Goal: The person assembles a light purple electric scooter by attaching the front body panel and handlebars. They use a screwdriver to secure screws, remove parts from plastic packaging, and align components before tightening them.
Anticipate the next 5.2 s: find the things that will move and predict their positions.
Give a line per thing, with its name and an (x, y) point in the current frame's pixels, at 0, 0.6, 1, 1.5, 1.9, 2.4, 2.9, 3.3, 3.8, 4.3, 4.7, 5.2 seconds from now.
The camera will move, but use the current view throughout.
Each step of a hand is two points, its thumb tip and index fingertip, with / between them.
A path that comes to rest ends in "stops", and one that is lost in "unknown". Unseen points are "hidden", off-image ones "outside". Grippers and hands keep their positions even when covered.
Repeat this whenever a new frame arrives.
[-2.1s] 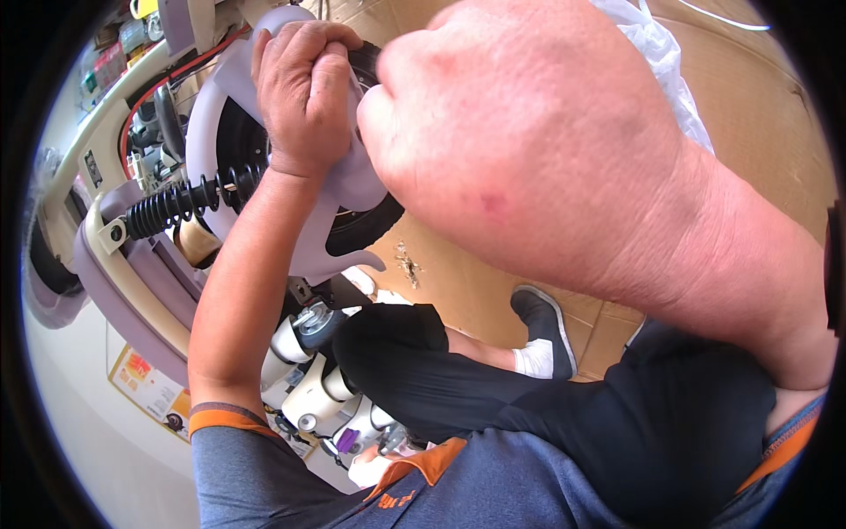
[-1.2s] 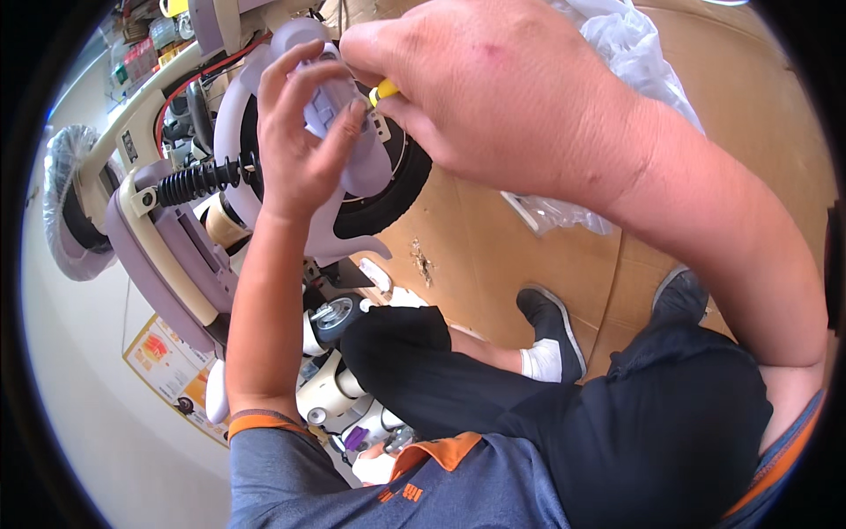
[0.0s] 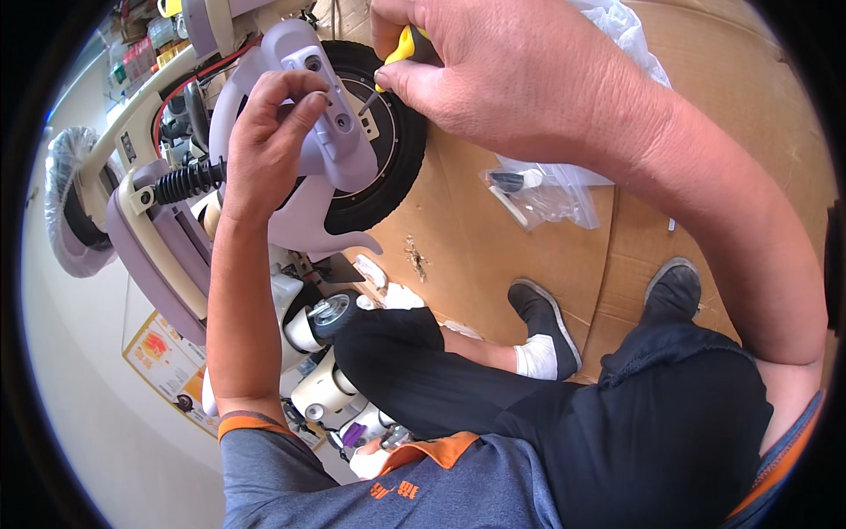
yellow and black screwdriver: (402, 50) (422, 63) (817, 252) hidden hidden hidden (297, 117) (371, 56) (359, 83) (348, 93) (350, 97) (361, 123)
left hand: (323, 100)/(324, 91) (346, 123)/(344, 112) (322, 109)/(326, 99) (327, 97)/(338, 87) (328, 100)/(339, 90) (308, 100)/(328, 90) (281, 141)/(308, 119) (247, 73)/(268, 52) (295, 57)/(320, 36) stops
right hand: (414, 54)/(410, 42) (429, 75)/(437, 61) (791, 257)/(790, 246) (721, 457)/(718, 449) (718, 457)/(712, 450) unknown

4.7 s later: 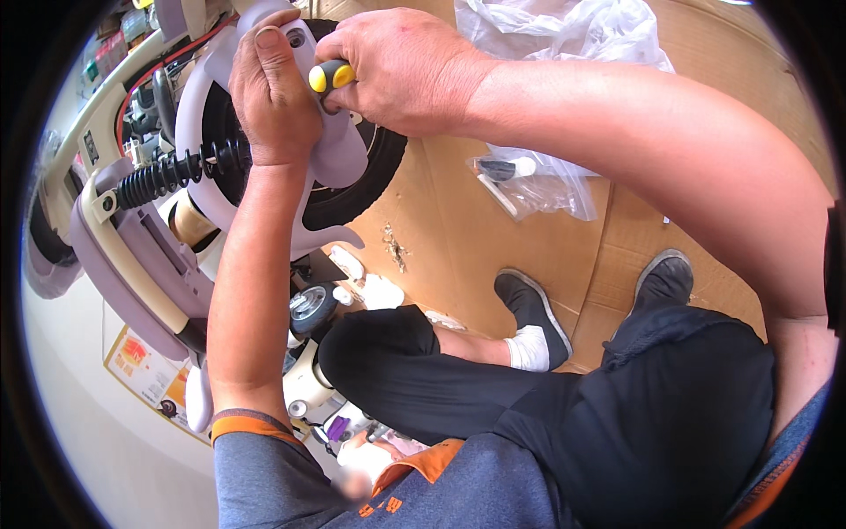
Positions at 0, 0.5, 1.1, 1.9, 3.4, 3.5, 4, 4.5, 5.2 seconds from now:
yellow and black screwdriver: (333, 75) (346, 105) (340, 43) (325, 61) (320, 95) (318, 97) (335, 38) (363, 40) (434, 50)
left hand: (269, 33)/(300, 14) (269, 32)/(300, 12) (270, 29)/(300, 12) (273, 26)/(296, 14) (273, 24)/(301, 11) (272, 25)/(301, 11) (273, 25)/(298, 9) (273, 24)/(294, 8) (284, 24)/(307, 8)
right hand: (330, 97)/(322, 73) (352, 98)/(335, 85) (338, 92)/(355, 100) (337, 87)/(337, 68) (344, 89)/(350, 81) (345, 88)/(351, 80) (350, 79)/(343, 70) (338, 25)/(345, 50) (435, 64)/(415, 56)

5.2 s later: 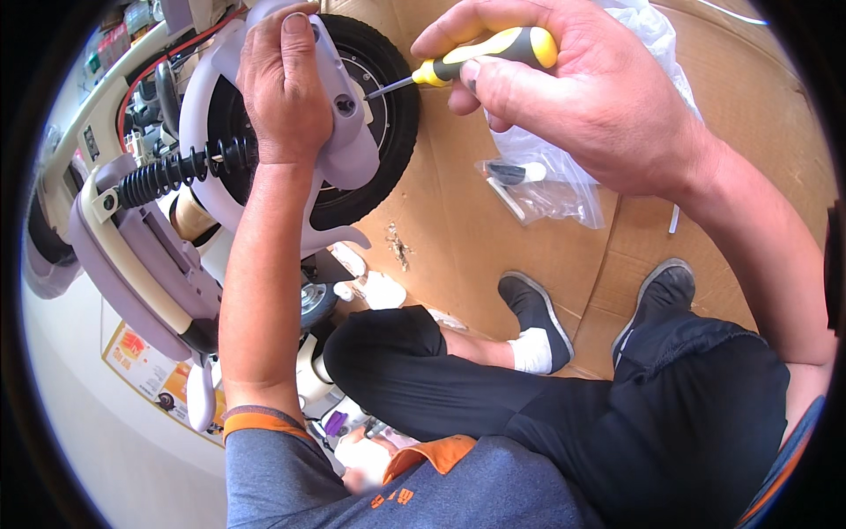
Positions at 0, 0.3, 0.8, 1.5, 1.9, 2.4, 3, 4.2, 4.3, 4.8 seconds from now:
yellow and black screwdriver: (463, 63) (448, 66) (440, 62) (410, 44) (357, 47) (385, 82) (399, 77) (448, 53) (444, 41) (457, 45)
left hand: (296, 23)/(319, 6) (296, 25)/(316, 8) (294, 26)/(317, 6) (289, 26)/(310, 10) (312, 30)/(308, 10) (322, 45)/(315, 19) (309, 16)/(306, 7) (380, 69)/(423, 64) (386, 74)/(438, 66) (419, 87)/(463, 78)
right hand: (467, 82)/(441, 67) (463, 74)/(434, 66) (439, 78)/(430, 64) (457, 31)/(436, 29) (454, 65)/(420, 53) (447, 85)/(433, 60) (432, 71)/(446, 46) (447, 46)/(482, 38) (435, 35)/(471, 25) (461, 45)/(488, 35)

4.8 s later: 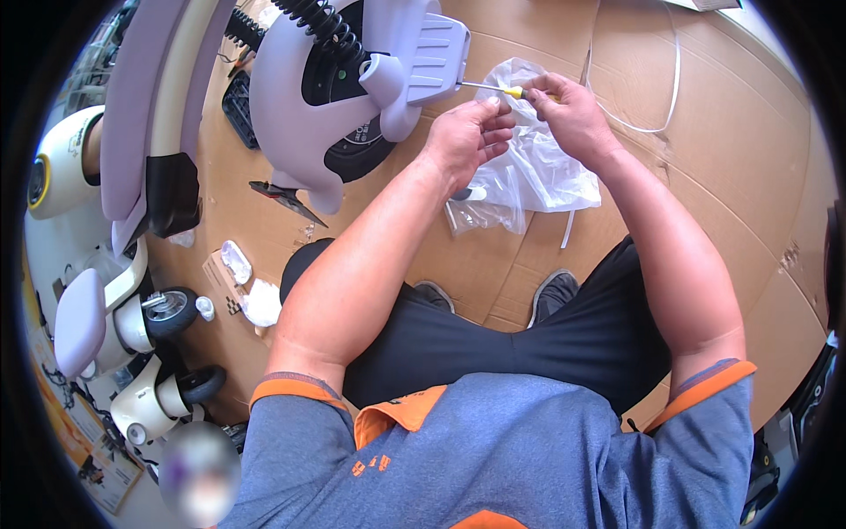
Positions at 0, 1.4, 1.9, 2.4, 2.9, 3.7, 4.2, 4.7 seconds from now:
yellow and black screwdriver: (517, 93) (519, 86) (517, 96) (515, 97) (524, 98) (529, 108) (524, 101) (525, 97)
left hand: (492, 100)/(507, 109) (468, 108)/(484, 119) (464, 108)/(480, 119) (496, 98)/(513, 102) (517, 82)/(526, 96) (520, 83)/(527, 96) (514, 79)/(515, 89) (515, 79)/(513, 89)
right hand: (525, 94)/(529, 97) (527, 73)/(533, 82) (522, 77)/(529, 102) (525, 85)/(524, 98) (549, 80)/(548, 124) (550, 91)/(547, 132) (542, 90)/(547, 116) (525, 102)/(545, 103)

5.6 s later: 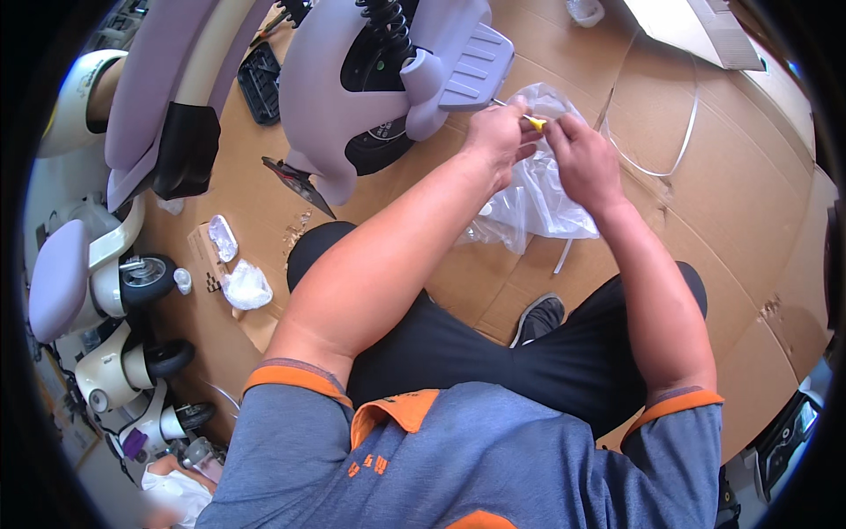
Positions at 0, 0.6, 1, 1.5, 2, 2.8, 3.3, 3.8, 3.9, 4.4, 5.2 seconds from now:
yellow and black screwdriver: (537, 123) (535, 130) (535, 128) (535, 126) (535, 122) (529, 126) (530, 126) (530, 127) (530, 127) (523, 123) (547, 66)
left hand: (518, 97)/(531, 112) (474, 86)/(496, 110) (473, 86)/(495, 111) (473, 86)/(492, 111) (472, 88)/(494, 114) (521, 105)/(532, 118) (515, 101)/(527, 116) (514, 99)/(526, 115) (510, 99)/(523, 115) (505, 105)/(517, 118) (497, 67)/(494, 25)
right hand: (548, 125)/(555, 135) (544, 122)/(538, 147) (534, 133)/(538, 140) (530, 120)/(538, 129) (533, 124)/(545, 117) (537, 129)/(538, 141) (539, 122)/(535, 142) (539, 123)/(540, 144) (532, 126)/(542, 138) (531, 130)/(541, 134) (563, 89)/(548, 81)

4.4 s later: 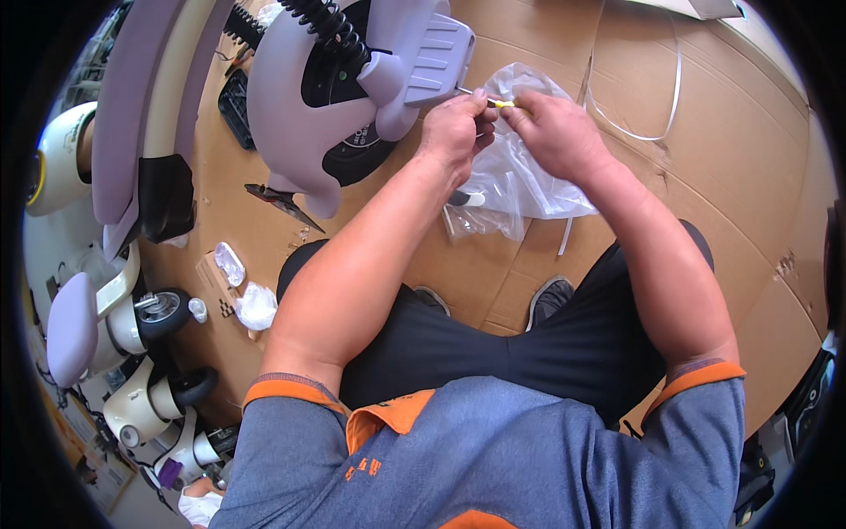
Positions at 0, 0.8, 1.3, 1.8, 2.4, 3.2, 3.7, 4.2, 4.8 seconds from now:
yellow and black screwdriver: (502, 104) (517, 42) (503, 50) (507, 52) (505, 62) (520, 47) (513, 50) stops
left hand: (481, 89)/(496, 100) (466, 51)/(455, 10) (465, 47)/(455, 12) (465, 47)/(458, 13) (469, 46)/(461, 13) (465, 65)/(455, 33) (442, 181)/(432, 180) (442, 170)/(433, 172) (441, 173)/(426, 176)
right hand: (511, 110)/(522, 113) (537, 62)/(522, 57) (519, 57)/(509, 52) (518, 60)/(509, 54) (506, 55)/(499, 68) (524, 53)/(535, 51) (522, 56)/(528, 55) stops

